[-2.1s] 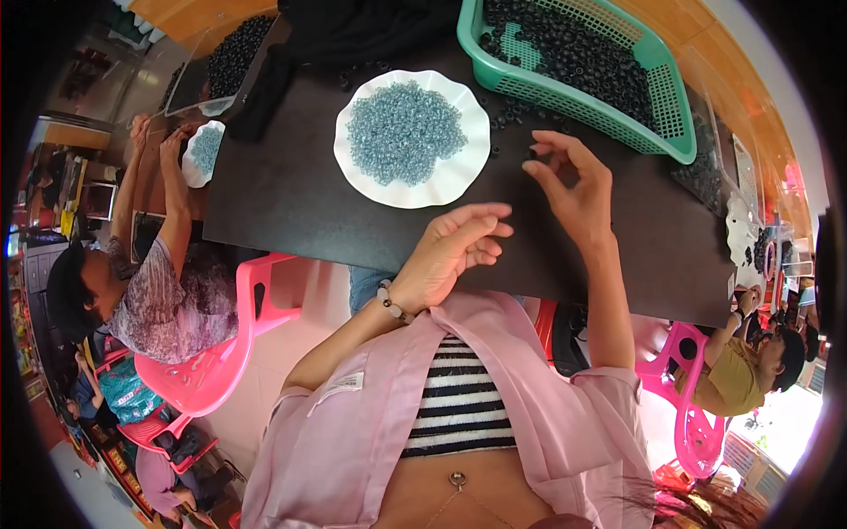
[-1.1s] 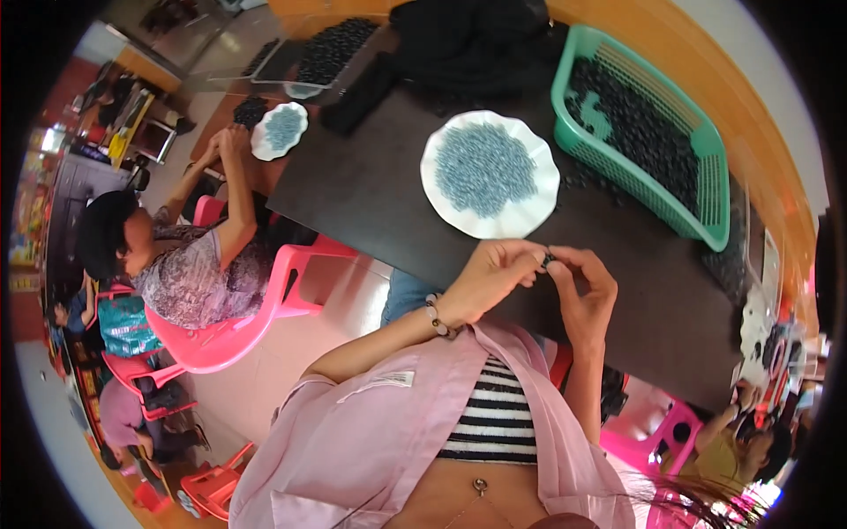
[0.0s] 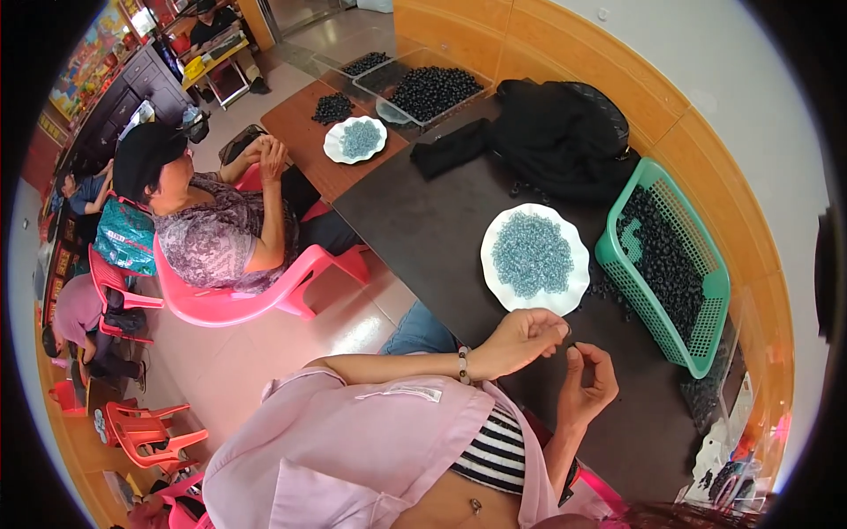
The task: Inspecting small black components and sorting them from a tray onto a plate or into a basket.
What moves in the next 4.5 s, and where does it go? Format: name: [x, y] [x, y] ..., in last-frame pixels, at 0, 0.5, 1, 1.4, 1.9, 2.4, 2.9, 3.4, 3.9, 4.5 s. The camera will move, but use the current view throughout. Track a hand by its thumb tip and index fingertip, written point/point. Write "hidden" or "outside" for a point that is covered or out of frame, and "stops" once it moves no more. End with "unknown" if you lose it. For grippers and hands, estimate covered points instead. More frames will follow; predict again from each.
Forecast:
small black plastic component: [568, 332] [553, 331] [538, 331] [531, 330] [533, 328] [537, 319] [547, 326] stops
translucent blue insert: hidden hidden hidden hidden hidden [566, 302] [552, 324] [550, 326] [549, 329] hidden
left hand: [565, 332]/[569, 333] [541, 323]/[551, 333] [527, 326]/[538, 336] [525, 330]/[538, 335] [525, 328]/[539, 333] [526, 315]/[541, 327] [536, 318]/[542, 332] stops
right hand: [577, 351]/[581, 348] [584, 334]/[584, 329] [595, 316]/[595, 307] [574, 301]/[572, 293] [572, 291]/[574, 287] [567, 305]/[568, 304] [559, 324]/[557, 324] [559, 326]/[553, 320] [563, 321]/[552, 317] [553, 331]/[551, 322]

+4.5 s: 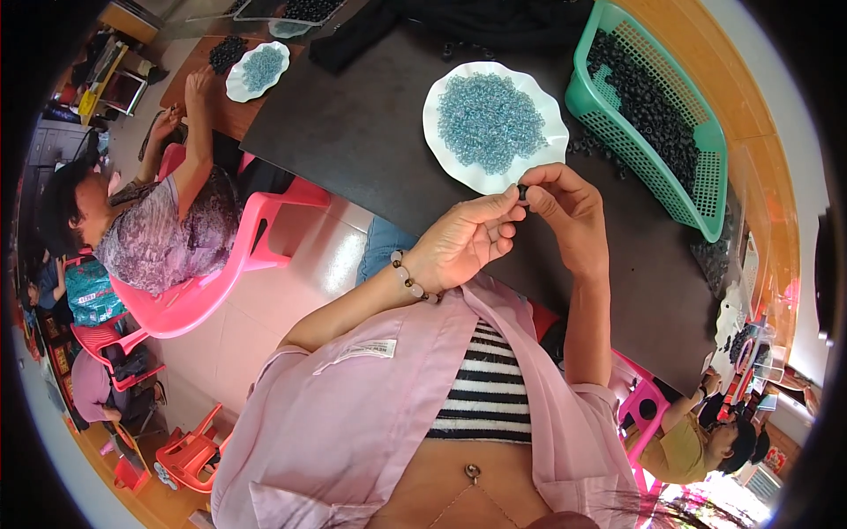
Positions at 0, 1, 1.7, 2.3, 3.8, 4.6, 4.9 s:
small black plastic component: [521, 192] [534, 227] [524, 213] [532, 216] [544, 226] [549, 264] [554, 250]
small black plastic cap: hidden [566, 192] [570, 204] [572, 215] [552, 230] hidden hidden
translucent blue insert: hidden [535, 227] [526, 212] [533, 215] hidden hidden hidden
left hand: [506, 188]/[515, 200] [522, 212]/[528, 228] [513, 202]/[530, 217] [519, 206]/[534, 220] [533, 219]/[534, 233] [539, 260]/[537, 264] [545, 273]/[539, 269]
right hand: [530, 190]/[525, 182] [536, 238]/[540, 216] [562, 189]/[572, 182] [582, 212]/[573, 203] [562, 231]/[556, 225] [563, 276]/[537, 244] [561, 273]/[541, 248]

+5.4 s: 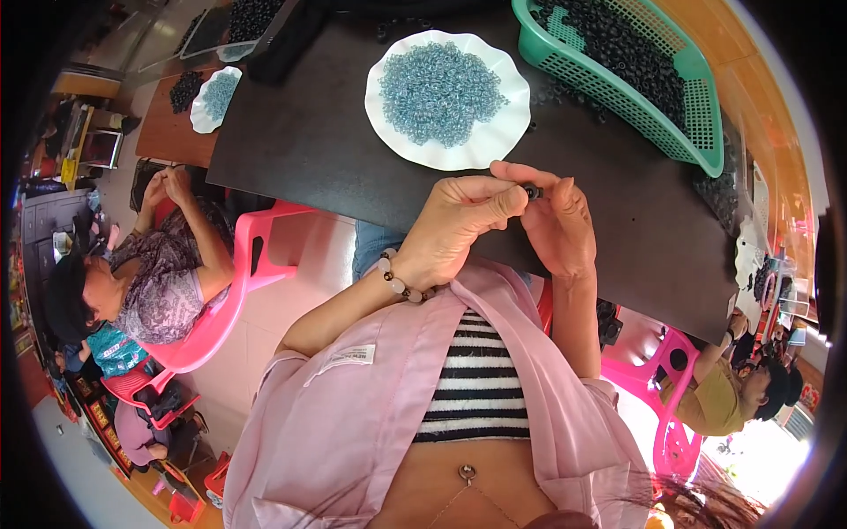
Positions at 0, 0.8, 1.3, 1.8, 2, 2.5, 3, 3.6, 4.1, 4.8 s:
small black plastic component: [531, 192] [519, 206] [508, 181] hidden hidden hidden hidden hidden hidden hidden
small black plastic cap: [536, 193] [522, 206] [510, 182] hidden hidden hidden hidden hidden hidden hidden
small black plastic component: hidden hidden hidden hidden hidden hidden [545, 98] [558, 140] [527, 196] [523, 202]
left hand: [517, 193]/[526, 201] [510, 209]/[508, 214] [486, 174]/[500, 183] [489, 174]/[509, 171] [490, 172]/[511, 171] [486, 172]/[509, 169] [491, 179]/[512, 174] [500, 183]/[522, 184] [511, 186]/[526, 203] [509, 191]/[519, 202]
right hand: [578, 183]/[514, 170] [536, 200]/[503, 195] [511, 188]/[502, 163] [712, 162]/[716, 147] [771, 173]/[777, 173] [624, 131]/[626, 120] [557, 107]/[553, 91] [560, 155]/[563, 137] [527, 210]/[537, 189] [520, 212]/[531, 193]

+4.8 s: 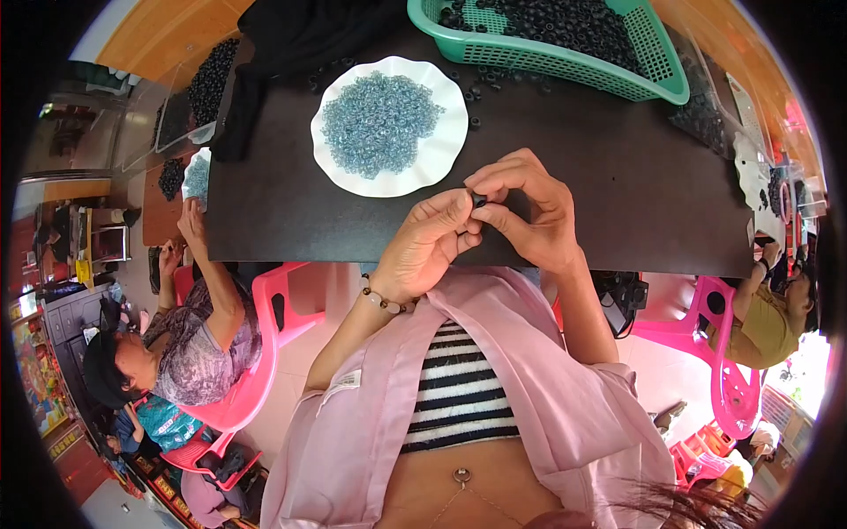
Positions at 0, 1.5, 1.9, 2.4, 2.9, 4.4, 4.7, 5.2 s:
small black plastic component: [479, 201] [464, 190] [464, 190] [461, 192] [468, 193] [465, 185] [468, 192] [469, 197]
translucent blue insert: hidden hidden hidden [448, 119] [474, 189] [469, 184] [469, 191] [471, 197]
left hand: [462, 194]/[477, 202] [448, 190]/[470, 191] [449, 191]/[470, 192] [447, 192]/[469, 193] [452, 195]/[470, 192] [448, 187]/[459, 197] [442, 186]/[461, 200] [451, 196]/[467, 201]
right hand: [481, 211]/[481, 190] [463, 106]/[455, 97] [450, 107]/[450, 102] [463, 115]/[460, 117] [488, 183]/[485, 177] [476, 196]/[465, 174] [479, 199]/[467, 181] [481, 196]/[465, 185]

